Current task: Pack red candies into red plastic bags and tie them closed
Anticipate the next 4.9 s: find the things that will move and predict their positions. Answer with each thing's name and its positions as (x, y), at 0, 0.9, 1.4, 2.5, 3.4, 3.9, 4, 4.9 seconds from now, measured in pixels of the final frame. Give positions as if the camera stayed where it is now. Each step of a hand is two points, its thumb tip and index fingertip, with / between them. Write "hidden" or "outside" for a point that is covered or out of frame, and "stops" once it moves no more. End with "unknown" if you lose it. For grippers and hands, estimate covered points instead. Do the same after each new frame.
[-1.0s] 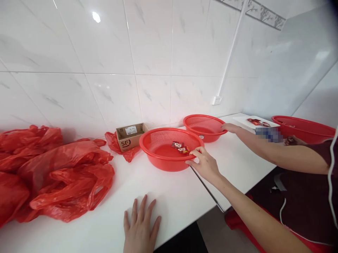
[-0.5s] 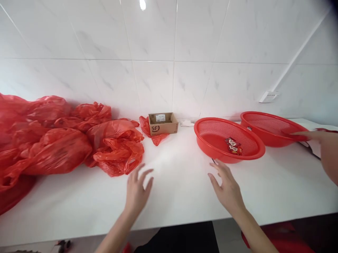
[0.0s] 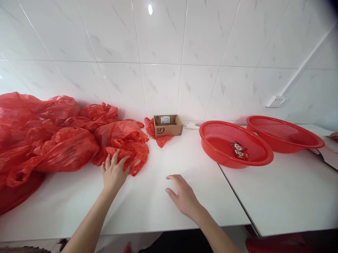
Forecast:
red plastic bag: (128, 153) (173, 165) (188, 180) (209, 176) (193, 192) (198, 205) (199, 220) (185, 197)
left hand: (129, 164)/(128, 157) (152, 176)/(150, 164) (164, 182)/(164, 183) (175, 176)/(179, 168) (158, 175)/(166, 169) (167, 185)/(168, 172) (168, 191)/(171, 179) (156, 183)/(153, 172)
right hand: (169, 189)/(167, 179) (189, 180)/(184, 177) (226, 181)/(225, 180) (252, 192)/(243, 185) (216, 213)/(199, 185) (233, 161)/(230, 148) (238, 163)/(236, 154) (239, 179)/(238, 177)

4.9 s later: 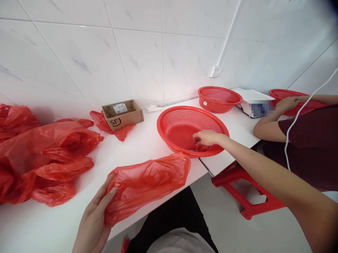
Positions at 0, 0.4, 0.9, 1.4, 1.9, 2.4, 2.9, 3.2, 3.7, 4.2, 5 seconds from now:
red plastic bag: (148, 185) (155, 185) stops
small red and yellow candy: hidden (178, 141) (153, 175) (153, 175) (153, 175) (153, 175) (153, 175) (153, 175) hidden hidden hidden
red candy with gold lettering: hidden hidden hidden (194, 143) (156, 164) (145, 187) stops
dark red candy packet: hidden hidden hidden hidden hidden (200, 146) (193, 138) (166, 152) (146, 182) stops
red candy packet with white label: hidden hidden hidden hidden hidden hidden hidden hidden hidden (203, 142) (156, 181)
left hand: (117, 185)/(113, 174) (127, 185)/(121, 172) (128, 188)/(122, 173) stops
right hand: (197, 145)/(196, 144) (177, 133)/(182, 138) (184, 136)/(181, 131) (195, 144)/(199, 146) (162, 167)/(168, 164) (203, 151)/(198, 146) (194, 142)/(193, 137) (182, 141)/(180, 136) (186, 137)/(183, 132) (203, 148)/(202, 142) (170, 148)/(165, 150)

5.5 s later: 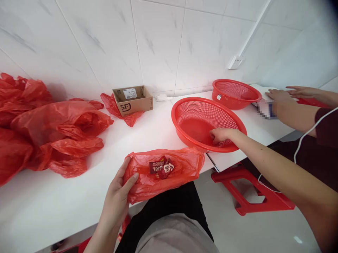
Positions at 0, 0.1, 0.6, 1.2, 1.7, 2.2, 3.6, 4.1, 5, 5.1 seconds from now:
red plastic bag: (164, 173) (164, 173) (164, 174) (159, 173) (160, 172) (161, 173) (157, 176) (133, 167) (132, 161) (131, 170)
dark red candy packet: (156, 167) (156, 167) (156, 167) (156, 167) (162, 158) (163, 160) (165, 159) hidden hidden hidden
small dark red candy packet: (215, 141) (211, 135) (196, 136) (147, 188) (147, 188) (147, 188) (147, 188) hidden hidden hidden
left hand: (139, 172)/(130, 157) (139, 172)/(130, 157) (139, 172)/(130, 157) (136, 175)/(128, 160) (136, 174)/(127, 158) (140, 173)/(131, 158) (124, 204)/(123, 205) (12, 128)/(25, 133) (136, 119)/(140, 102) (150, 129)/(147, 126)
right hand: (213, 146)/(213, 140) (209, 142)/(211, 139) (197, 132)/(195, 128) (175, 162)/(167, 161) (168, 158)/(168, 156) (166, 170)/(163, 169) (199, 160)/(198, 158) (208, 95)/(208, 91) (133, 85)/(129, 72) (110, 94)/(100, 85)

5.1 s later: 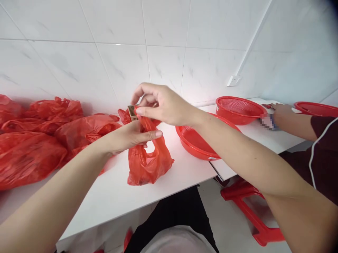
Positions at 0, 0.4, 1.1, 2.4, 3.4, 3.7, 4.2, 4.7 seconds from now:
red plastic bag: (148, 160) (146, 157) (157, 161) (169, 177) (157, 167) stops
left hand: (161, 133)/(158, 132) (149, 121)/(152, 132) (149, 134)/(155, 130) (162, 176)/(167, 168) (148, 161)/(146, 164) stops
right hand: (140, 111)/(137, 107) (157, 128)/(155, 123) (155, 136)/(150, 138) (181, 153)/(179, 156) (164, 150)/(167, 154) (164, 156)/(167, 155) (168, 157)/(168, 157) (168, 157)/(168, 157)

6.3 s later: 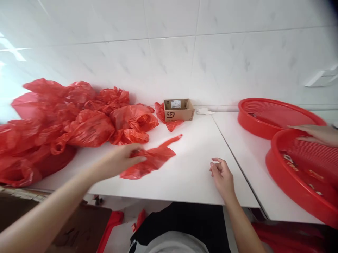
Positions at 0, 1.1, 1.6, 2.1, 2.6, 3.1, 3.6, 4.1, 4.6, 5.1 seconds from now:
red plastic bag: (133, 136) (133, 136) (166, 118) (178, 162) (179, 158) (195, 159) (197, 162) (180, 162) (176, 166) (184, 176)
left hand: (145, 156)/(142, 156) (94, 146)/(91, 141) (152, 111)/(156, 116) (158, 150)/(157, 156) (203, 192)/(195, 167) (190, 174)/(192, 157) (188, 175)/(193, 169) (159, 150)/(164, 152) (169, 169)/(175, 167) (154, 160)/(165, 154)
right hand: (212, 163)/(212, 160) (208, 164)/(209, 162) (209, 162)/(208, 160) (215, 159)/(211, 163) (202, 160)/(197, 169) (196, 171)/(193, 176) (192, 176)/(194, 183) (208, 167)/(206, 162) (200, 177)/(198, 157) (218, 192)/(207, 169)

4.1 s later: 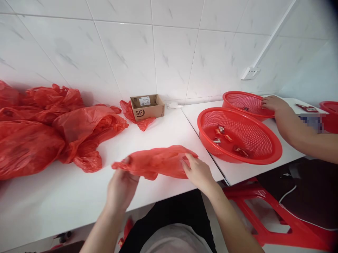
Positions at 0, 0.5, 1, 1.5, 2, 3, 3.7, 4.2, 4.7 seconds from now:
red plastic bag: (157, 162) (154, 167) (164, 174) (172, 174) (170, 169) (167, 186) (168, 177) (172, 173) (170, 173)
red candy packet with white label: (217, 141) (217, 141) (217, 141) (217, 141) (217, 141) (202, 145) (166, 168) stops
small red wrapped candy: hidden hidden hidden hidden hidden hidden (180, 168) (182, 177) (182, 177)
red candy packet: (241, 151) (241, 151) (241, 151) (241, 151) (241, 151) (241, 151) (241, 151) (229, 155) (224, 156)
left hand: (129, 158)/(135, 159) (142, 177)/(147, 173) (127, 169)/(139, 158) (145, 173)/(147, 154) (139, 173)/(145, 158) (141, 178)/(143, 167) (146, 179)/(145, 161) (143, 177)/(141, 160) (139, 179)/(134, 163)
right hand: (183, 160)/(181, 156) (178, 172)/(174, 153) (195, 180)/(183, 162) (173, 191)/(166, 166) (196, 167)/(189, 155) (208, 151)/(199, 143) (178, 170)/(167, 154) (204, 139)/(196, 135) (219, 153)/(220, 153)

